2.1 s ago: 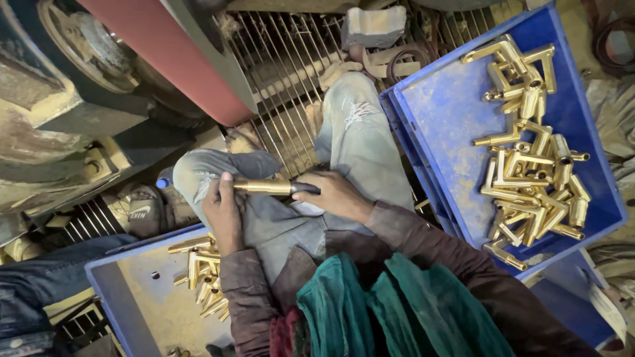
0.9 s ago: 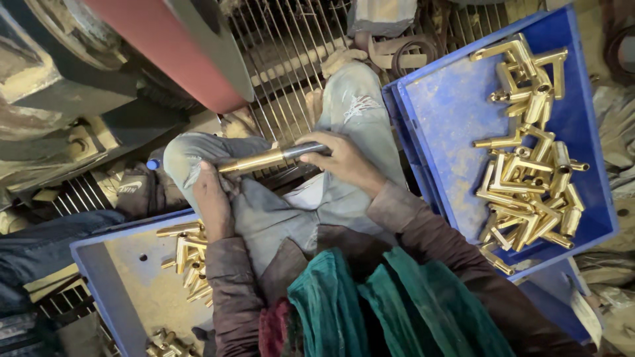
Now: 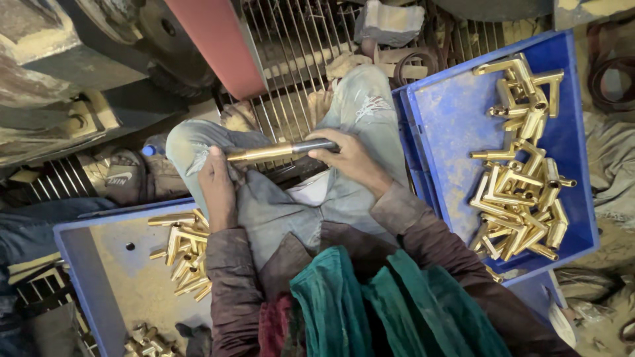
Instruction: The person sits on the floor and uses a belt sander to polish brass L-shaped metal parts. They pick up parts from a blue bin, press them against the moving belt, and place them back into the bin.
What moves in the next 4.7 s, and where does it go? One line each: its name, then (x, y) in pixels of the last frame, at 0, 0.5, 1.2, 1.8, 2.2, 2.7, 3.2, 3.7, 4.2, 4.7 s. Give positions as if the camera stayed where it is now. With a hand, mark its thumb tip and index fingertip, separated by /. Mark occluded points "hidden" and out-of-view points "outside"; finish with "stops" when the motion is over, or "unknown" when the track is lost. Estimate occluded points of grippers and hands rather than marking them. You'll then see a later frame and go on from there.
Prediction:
brass L-shaped part: (262, 153) (262, 153) (263, 155) (265, 150) (267, 148) (266, 109) (270, 107) stops
dark tubular holder tool: (315, 146) (314, 146) (314, 148) (318, 143) (318, 141) (313, 97) (315, 97) (317, 97) stops
small grey rag: (236, 174) (235, 173) (236, 174) (238, 171) (234, 168) (234, 124) (237, 123) (239, 124) (240, 124) (246, 124)
left hand: (213, 148)/(239, 155) (213, 150)/(235, 164) (215, 150)/(237, 162) (218, 148)/(235, 162) (214, 144)/(231, 158) (211, 102)/(240, 115) (218, 102)/(243, 115) (218, 101)/(243, 113) (222, 99)/(245, 112) (225, 98)/(241, 117)
right hand: (311, 155)/(309, 139) (311, 156)/(309, 141) (312, 157)/(308, 142) (316, 154)/(311, 140) (315, 151)/(311, 135) (311, 108)/(306, 92) (313, 107)/(310, 91) (314, 108)/(312, 91) (318, 105)/(317, 90) (316, 102)/(314, 87)

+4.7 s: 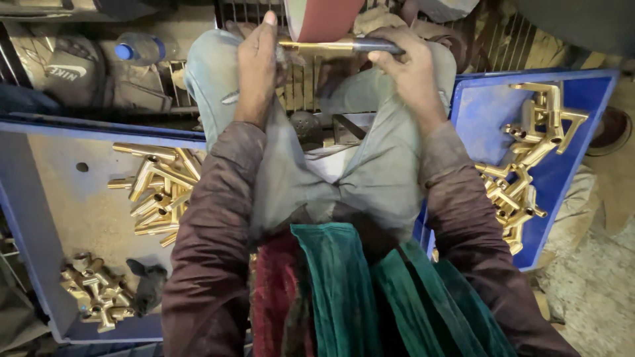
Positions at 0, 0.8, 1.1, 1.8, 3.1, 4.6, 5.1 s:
brass L-shaped part: (322, 47) (323, 48) (323, 46) (321, 52) (309, 46) (307, 42) (320, 51)
dark tubular holder tool: (377, 46) (378, 51) (380, 49) (373, 47) (358, 44) (364, 42) (370, 44)
small grey rag: (283, 58) (274, 57) (278, 58) (282, 59) (272, 57) (266, 60) (272, 59)
left hand: (267, 16)/(277, 47) (261, 16)/(277, 45) (262, 15)/(275, 48) (262, 18)/(279, 46) (256, 16)/(268, 46) stops
right hand: (371, 56)/(374, 38) (374, 52)/(372, 47) (372, 58)/(376, 40) (368, 51)/(368, 40) (369, 27)/(365, 37) (360, 48)/(363, 34) (366, 29)/(361, 38)

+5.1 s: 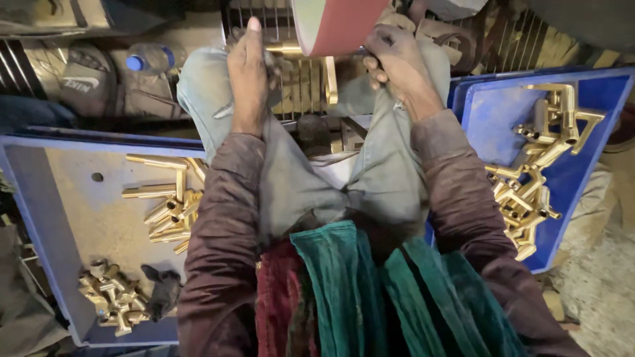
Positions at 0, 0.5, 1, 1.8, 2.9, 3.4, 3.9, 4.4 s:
brass L-shaped part: (319, 57) (300, 46) (296, 46) (299, 48) (298, 47) (312, 45) (318, 49) (319, 48)
dark tubular holder tool: (369, 48) (356, 43) (377, 40) (355, 44) (376, 43) (371, 43) (363, 44) (378, 49)
small grey rag: (272, 65) (269, 81) (269, 81) (269, 84) (274, 81) (276, 77) (280, 77) (277, 65)
left hand: (251, 21)/(270, 48) (244, 23)/(268, 38) (245, 23)/(267, 39) (248, 26)/(266, 42) (254, 24)/(276, 41) (259, 22)/(279, 40) (263, 19)/(283, 40) (263, 23)/(276, 47)
right hand: (365, 33)/(360, 42) (351, 52)/(356, 32) (357, 37)/(355, 37) (349, 51)/(355, 33) (358, 44)/(360, 35) (367, 45)/(370, 34) (373, 24)/(371, 37) (370, 55)/(375, 40)

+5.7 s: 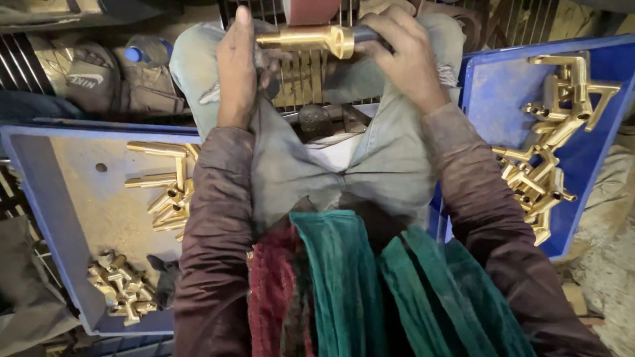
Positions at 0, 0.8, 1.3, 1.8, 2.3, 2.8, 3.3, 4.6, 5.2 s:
brass L-shaped part: (314, 39) (299, 29) (281, 30) (315, 50) (318, 35) (304, 35) (309, 35) (323, 19) (325, 45)
dark tubular holder tool: (367, 35) (354, 25) (379, 16) (364, 57) (376, 32) (362, 24) (357, 25) (359, 23) (384, 53)
small grey rag: (263, 60) (268, 70) (266, 51) (261, 67) (268, 68) (277, 73) (284, 72) (283, 67) (278, 66)
left hand: (240, 11)/(272, 33) (242, 10)/(257, 29) (242, 2)/(263, 28) (246, 25)/(269, 42) (256, 24)/(268, 40) (254, 16)/(272, 35) (252, 13)/(271, 26) (245, 5)/(265, 28) (251, 15)/(277, 31)
right hand: (359, 49)/(367, 24) (349, 33)/(357, 19) (354, 23)/(356, 30) (360, 72)/(370, 45) (358, 39)/(364, 15) (355, 35)/(357, 18) (355, 35)/(360, 16) (354, 30)/(358, 21) (373, 62)/(379, 41)

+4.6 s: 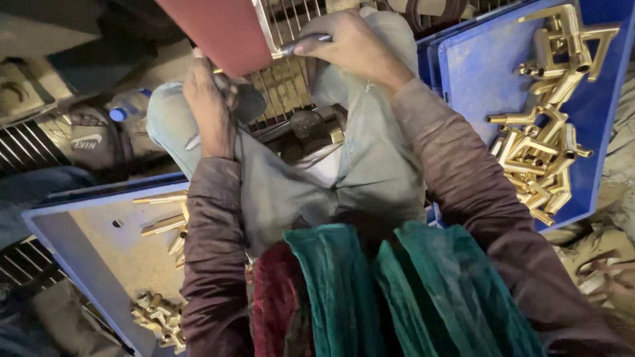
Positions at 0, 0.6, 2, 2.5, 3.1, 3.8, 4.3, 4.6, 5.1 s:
brass L-shaped part: (270, 48) (269, 78) (256, 71) (292, 106) (277, 80) (270, 71) (267, 63) (271, 69) (269, 68)
dark tubular holder tool: (305, 44) (325, 74) (304, 62) (337, 90) (325, 70) (315, 53) (311, 57) (322, 63) (318, 50)
small grey rag: (245, 99) (234, 103) (249, 105) (228, 148) (234, 113) (237, 89) (232, 87) (230, 91) (239, 87)
left hand: (193, 52)/(219, 67) (194, 66)/(226, 72) (191, 58)/(218, 79) (248, 142)/(238, 129) (199, 76)/(234, 80) (206, 52)/(235, 72) (197, 45)/(227, 69) (200, 53)/(234, 79) (205, 54)/(237, 76)
right hand: (299, 52)/(304, 41) (316, 86)/(318, 64) (300, 53)/(306, 54) (322, 105)/(322, 79) (327, 81)/(329, 58) (310, 64)/(318, 42) (315, 56)/(318, 56) (318, 75)/(326, 50) (309, 58)/(321, 51)

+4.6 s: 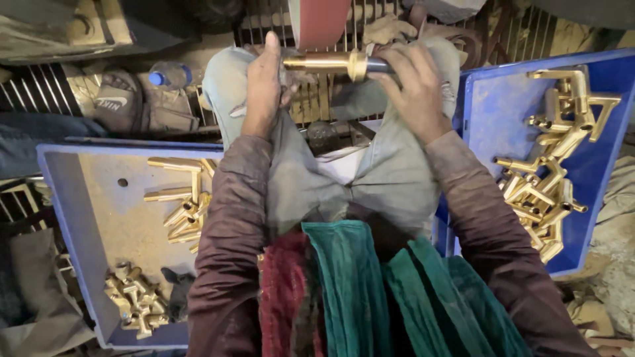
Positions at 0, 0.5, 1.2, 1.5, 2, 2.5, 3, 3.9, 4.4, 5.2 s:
brass L-shaped part: (329, 63) (321, 65) (322, 67) (319, 65) (315, 97) (313, 125) (299, 145) (332, 76) (330, 68) (352, 88)
dark tubular holder tool: (379, 65) (370, 57) (360, 63) (371, 54) (363, 114) (362, 148) (377, 137) (360, 99) (353, 78) (380, 126)
small grey rag: (285, 77) (288, 78) (279, 83) (286, 77) (281, 102) (279, 117) (264, 137) (312, 98) (310, 74) (332, 127)
left hand: (269, 38)/(290, 68) (267, 41)/(288, 68) (262, 42)/(284, 66) (265, 41)/(283, 66) (275, 60)/(281, 83) (271, 84)/(271, 111) (259, 101)/(268, 120) (333, 106)/(331, 93) (328, 76)/(328, 72) (347, 135)/(341, 109)
right hand: (372, 76)/(385, 54) (362, 62)/(371, 59) (355, 72)/(366, 53) (359, 60)/(362, 53) (348, 124)/(354, 108) (348, 158)/(352, 144) (352, 146)/(361, 128) (337, 111)/(339, 103) (331, 90)/(335, 85) (354, 129)/(359, 121)

